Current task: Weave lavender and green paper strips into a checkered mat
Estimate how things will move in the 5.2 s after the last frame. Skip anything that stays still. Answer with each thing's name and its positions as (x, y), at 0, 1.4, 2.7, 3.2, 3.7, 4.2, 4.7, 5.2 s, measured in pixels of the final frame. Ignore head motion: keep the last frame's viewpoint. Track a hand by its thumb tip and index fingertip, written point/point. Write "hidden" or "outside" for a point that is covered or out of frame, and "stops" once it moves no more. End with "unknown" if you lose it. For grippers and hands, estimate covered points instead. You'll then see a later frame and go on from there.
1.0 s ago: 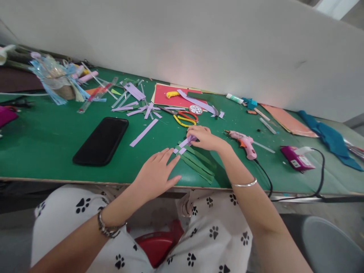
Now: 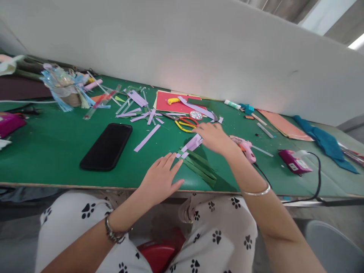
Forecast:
left hand: (183, 179)/(180, 161) (181, 158)/(184, 147) (183, 157)/(184, 145) unknown
right hand: (205, 137)/(192, 133) (201, 149)/(189, 146) (198, 160)/(195, 156) (199, 157)/(196, 155) (199, 161)/(196, 160) (199, 163)/(195, 160) (198, 165)/(202, 164) (197, 161)/(201, 163)

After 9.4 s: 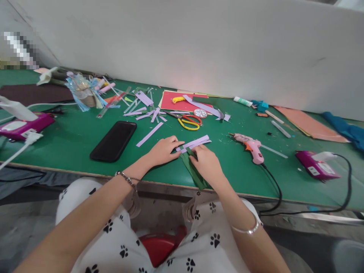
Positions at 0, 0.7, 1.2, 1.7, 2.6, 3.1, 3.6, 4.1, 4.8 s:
long lavender paper strip: (150, 134) (150, 134) (150, 134) (150, 134) (150, 134) (150, 134) (147, 132) (205, 115) (191, 125)
left hand: (180, 151)/(184, 144) (179, 151)/(184, 145) (181, 151)/(184, 144) (178, 148)/(183, 146) (179, 148)/(184, 146) (177, 148)/(181, 147) (178, 147)/(182, 146) (174, 140)/(181, 138) (169, 144)/(170, 146)
right hand: (192, 155)/(191, 155) (192, 153)/(192, 159) (192, 152)/(190, 150) (192, 152)/(188, 151) (190, 153)/(187, 152) (168, 128)/(156, 130) (159, 131)/(156, 132) (193, 124)/(196, 124) (168, 139)/(173, 140)

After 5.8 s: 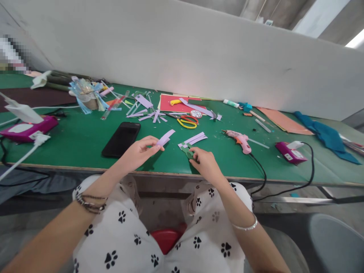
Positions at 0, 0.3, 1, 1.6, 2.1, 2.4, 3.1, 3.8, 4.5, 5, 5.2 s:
lavender and green paper weave: (189, 149) (191, 149) (191, 149) (192, 149) (193, 150) (192, 150) (194, 159) (192, 155) stops
long lavender paper strip: (166, 138) (181, 123) (201, 140) (271, 123) (229, 151) (219, 164) (192, 152) (184, 147) (186, 145) (188, 144) (191, 142)
left hand: (162, 146)/(162, 153) (176, 137)/(176, 144) (196, 136)/(195, 139) (181, 151)/(184, 150) (182, 147)/(182, 150) (181, 149)/(181, 150) (179, 150)/(182, 150) (177, 147)/(181, 149) (184, 155)/(180, 149) (186, 151)/(182, 149) (186, 151)/(183, 150)
right hand: (192, 161)/(187, 154) (201, 145)/(197, 133) (204, 137)/(207, 141) (284, 122)/(289, 125) (237, 146)/(235, 150) (223, 158)/(220, 165) (195, 147)/(189, 152) (184, 145)/(179, 146) (188, 144)/(184, 148) (187, 141)/(184, 143) (198, 138)/(192, 138)

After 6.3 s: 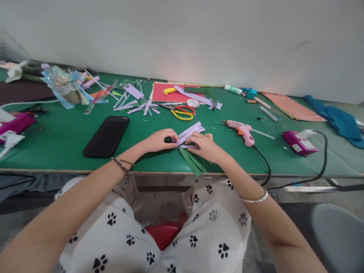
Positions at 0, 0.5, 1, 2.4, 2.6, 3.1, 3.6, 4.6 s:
long lavender paper strip: (186, 135) (184, 138) (184, 138) (182, 137) (182, 137) (176, 134) (172, 148) (184, 144)
left hand: (178, 146)/(176, 145) (177, 148)/(174, 147) (177, 146)/(178, 140) (176, 148)/(178, 146) (177, 147)/(178, 146) (177, 143)/(174, 148) (173, 148)/(175, 145) (172, 151)/(178, 148)
right hand: (188, 149)/(185, 147) (185, 148)/(182, 147) (187, 143)/(189, 146) (187, 139)/(189, 143) (188, 139)/(190, 143) (187, 141)/(189, 143) (186, 141)/(188, 143) (190, 147)/(193, 156)

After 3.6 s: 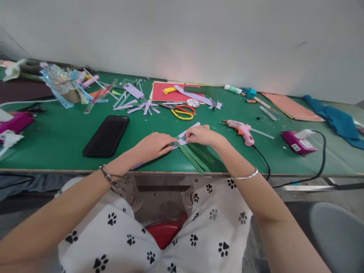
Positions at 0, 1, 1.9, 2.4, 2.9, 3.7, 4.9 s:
long lavender paper strip: (172, 147) (184, 144) (189, 148) (190, 144) (189, 144) (192, 139) (190, 138)
right hand: (186, 140)/(188, 143) (191, 147)/(193, 156) (198, 160)/(191, 149) (198, 154)/(193, 152) (200, 146)/(192, 143) (195, 142)/(189, 142) (194, 148)/(189, 147)

